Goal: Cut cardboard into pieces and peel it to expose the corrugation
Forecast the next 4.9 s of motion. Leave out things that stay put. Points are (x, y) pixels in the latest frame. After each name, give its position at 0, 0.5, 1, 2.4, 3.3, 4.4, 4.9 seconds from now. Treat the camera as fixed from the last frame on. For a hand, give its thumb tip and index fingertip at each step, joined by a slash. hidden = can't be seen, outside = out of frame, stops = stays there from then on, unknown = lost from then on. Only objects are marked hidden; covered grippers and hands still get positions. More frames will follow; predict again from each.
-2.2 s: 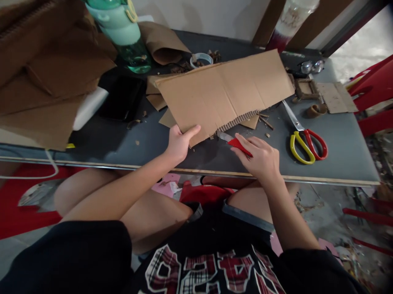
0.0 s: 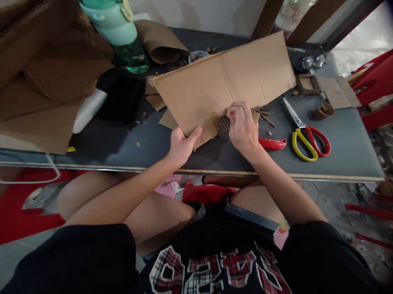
large corrugated cardboard sheet: (224, 87) (257, 60) (250, 60) (263, 53) (227, 88) (265, 61) (237, 49)
long strip of cardboard liner: hidden (271, 95) (259, 96) hidden hidden hidden hidden
left hand: (203, 126)/(201, 126) (207, 127)/(204, 124) (204, 127)/(200, 124) (202, 127)/(196, 116) (183, 122)/(179, 122) (153, 85)/(158, 78) (166, 89)/(164, 105)
right hand: (230, 113)/(224, 116) (292, 79)/(280, 80) (236, 110)/(276, 78) unknown

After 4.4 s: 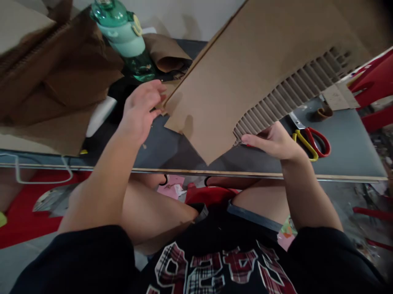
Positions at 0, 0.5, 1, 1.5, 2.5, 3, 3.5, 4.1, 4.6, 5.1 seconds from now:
large corrugated cardboard sheet: (261, 69) (236, 58) (202, 54) (197, 56) (194, 63) (194, 63) (199, 64) (192, 64) (201, 67) (197, 67)
red utility knife: hidden hidden (259, 145) (271, 132) (283, 130) (279, 128) stops
small curled scrap of cardboard liner: hidden hidden hidden hidden hidden hidden hidden (233, 121) (235, 141) (262, 163)
left hand: (161, 92)/(165, 85) (173, 95)/(170, 110) (170, 95)/(171, 111) (172, 102)/(168, 120) (173, 103)/(169, 120) (177, 110)/(174, 130) (179, 110)/(174, 132) (178, 108)/(174, 128) (179, 109)/(175, 128) (180, 106)/(175, 125)
right hand: (238, 139)/(242, 142) (227, 139)/(224, 131) (269, 152)/(264, 142) (267, 138)/(265, 136) (278, 130)/(278, 133) (234, 118)/(231, 117) (235, 121)/(231, 126) (229, 129)/(232, 111) (233, 145)/(231, 151) (262, 156)/(261, 158)

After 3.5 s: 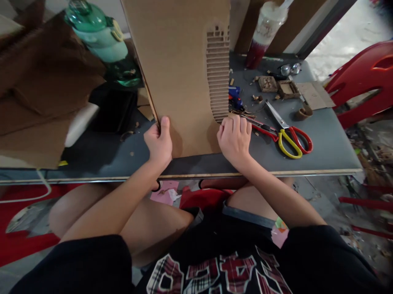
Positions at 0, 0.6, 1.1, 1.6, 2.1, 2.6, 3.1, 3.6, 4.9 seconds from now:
large corrugated cardboard sheet: (182, 69) (176, 69) (186, 72) (182, 71) (183, 68) (183, 85) (188, 90) (184, 90) (176, 88)
scissors with yellow and red handles: (287, 131) (287, 131) (287, 131) (287, 131) (285, 126) (273, 135) (255, 147) (254, 140) (259, 153)
small curled scrap of cardboard liner: hidden (220, 124) (223, 143) (248, 164) (269, 120) stops
left hand: (165, 115)/(163, 137) (165, 113)/(163, 133) (166, 114)/(163, 133) (167, 111)/(164, 130) (168, 112)/(169, 127) (177, 118)/(173, 121) (178, 122)/(174, 125) (181, 122)/(178, 123) (167, 121)/(172, 125)
right hand: (223, 123)/(220, 128) (218, 131)/(219, 114) (222, 147)/(220, 153) (250, 156)/(249, 159) (277, 128)/(285, 121) unknown

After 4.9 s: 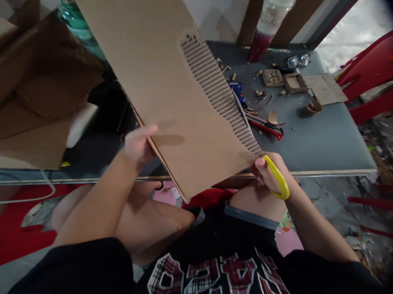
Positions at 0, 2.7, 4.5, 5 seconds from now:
large corrugated cardboard sheet: (172, 86) (186, 110) (198, 112) (208, 127)
scissors with yellow and red handles: (261, 154) hidden (263, 139) (260, 137)
left hand: (163, 121)/(170, 125) (179, 133)/(174, 126) (195, 147)/(192, 131) (208, 159)/(205, 144)

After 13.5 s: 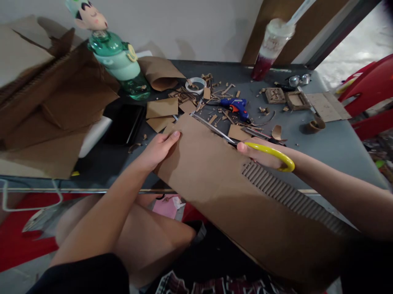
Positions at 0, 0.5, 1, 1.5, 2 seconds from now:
left hand: (182, 131)/(179, 148) (189, 136)/(185, 149) (187, 136)/(181, 150) (190, 137)/(183, 151) (185, 138)/(175, 153)
right hand: (237, 144)/(251, 157) (228, 156)/(254, 164) (225, 149)/(245, 161) (227, 158)/(246, 163) (222, 155)/(244, 162)

